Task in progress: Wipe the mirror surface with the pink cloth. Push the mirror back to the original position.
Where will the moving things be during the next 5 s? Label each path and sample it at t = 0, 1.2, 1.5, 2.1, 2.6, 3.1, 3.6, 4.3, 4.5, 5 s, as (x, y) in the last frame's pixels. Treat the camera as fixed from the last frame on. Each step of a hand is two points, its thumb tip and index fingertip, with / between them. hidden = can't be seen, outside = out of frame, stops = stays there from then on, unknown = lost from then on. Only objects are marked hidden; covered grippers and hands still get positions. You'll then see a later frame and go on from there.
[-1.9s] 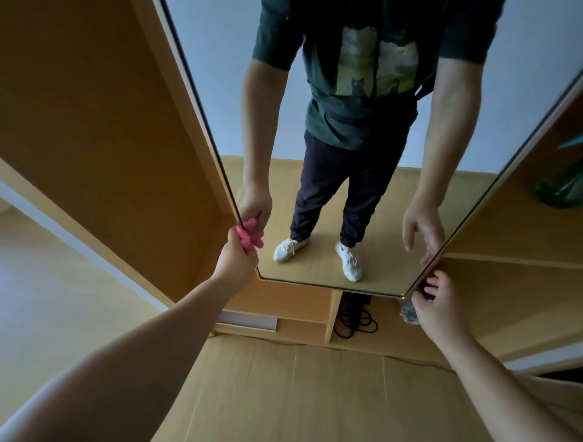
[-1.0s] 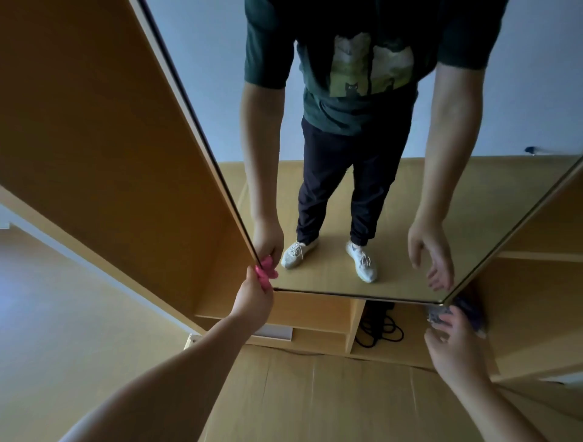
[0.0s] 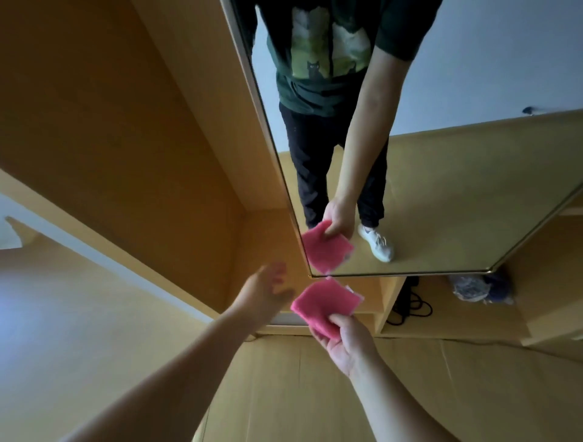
full-length framed mirror: (401, 109) (418, 80) (418, 70) outside outside outside outside hidden hidden hidden
pink cloth: (325, 305) (383, 294) (430, 291) (463, 303) (474, 167) hidden hidden hidden hidden hidden
left hand: (296, 296)/(288, 268) (292, 225)/(296, 224) (291, 227)/(296, 226) (286, 256)/(289, 254) (449, 245)/(411, 64) unknown
right hand: (322, 323)/(322, 307) (383, 304)/(390, 275) (431, 303)/(441, 267) (468, 313)/(480, 293) (496, 142)/(481, 96) unknown

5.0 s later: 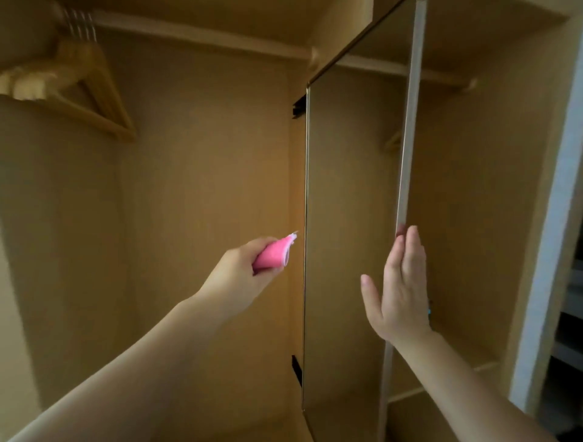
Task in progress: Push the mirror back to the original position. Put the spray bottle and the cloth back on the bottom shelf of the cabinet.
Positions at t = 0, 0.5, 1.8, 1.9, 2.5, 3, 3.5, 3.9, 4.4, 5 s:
full-length framed mirror: (351, 251) (336, 246) (340, 287) stops
pink cloth: (274, 254) (268, 259) (381, 305) (409, 310) (417, 307) (410, 303) (412, 319) (422, 330) outside outside
green spray bottle: (422, 326) (422, 326) (422, 326) (422, 326) (422, 326) (425, 322) (427, 323) (439, 325) (443, 430) outside
left hand: (283, 262)/(287, 252) (275, 267)/(275, 255) (389, 319)/(389, 295) (419, 325)/(417, 299) (425, 316)/(416, 302) (418, 308)/(408, 297) (420, 324)/(407, 314) (431, 337)/(419, 322) outside/(373, 431) outside
right hand: (365, 268)/(396, 230) (337, 260)/(364, 223) (418, 271)/(410, 254) (449, 278)/(437, 270) (465, 307)/(456, 291) (429, 303)/(424, 289) (426, 308)/(428, 309) (440, 308)/(440, 309) (440, 393)/(433, 387) (351, 438)/(342, 432)

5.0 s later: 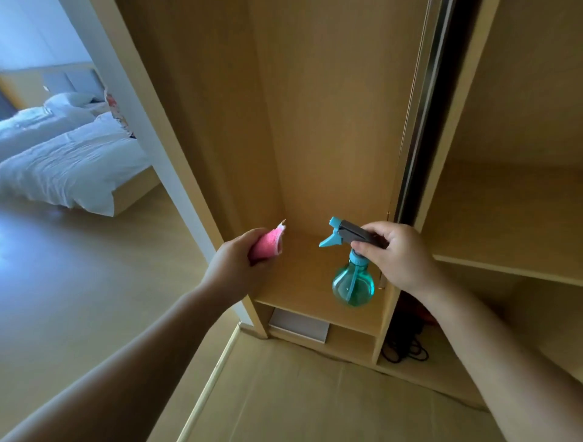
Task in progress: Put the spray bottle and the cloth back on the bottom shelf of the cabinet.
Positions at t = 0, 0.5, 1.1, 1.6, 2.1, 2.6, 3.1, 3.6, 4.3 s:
pink cloth: (267, 244) (271, 245) (284, 283) (301, 338) (308, 336) (309, 336) (309, 334) (302, 338) (299, 332)
green spray bottle: (353, 269) (335, 278) (319, 315) (333, 359) (346, 344) (347, 343) (351, 334) stops
left hand: (277, 258)/(274, 233) (276, 256)/(277, 238) (284, 291)/(288, 278) (301, 344)/(304, 333) (307, 339)/(310, 330) (309, 339)/(312, 330) (310, 337)/(311, 328) (306, 337)/(304, 333) (288, 327)/(292, 320)
right hand: (353, 242)/(349, 235) (329, 255)/(329, 250) (316, 304)/(317, 303) (332, 350)/(332, 352) (346, 337)/(347, 334) (349, 345)/(357, 339) (341, 354)/(350, 340) (303, 344)/(300, 340) (310, 336)/(312, 322)

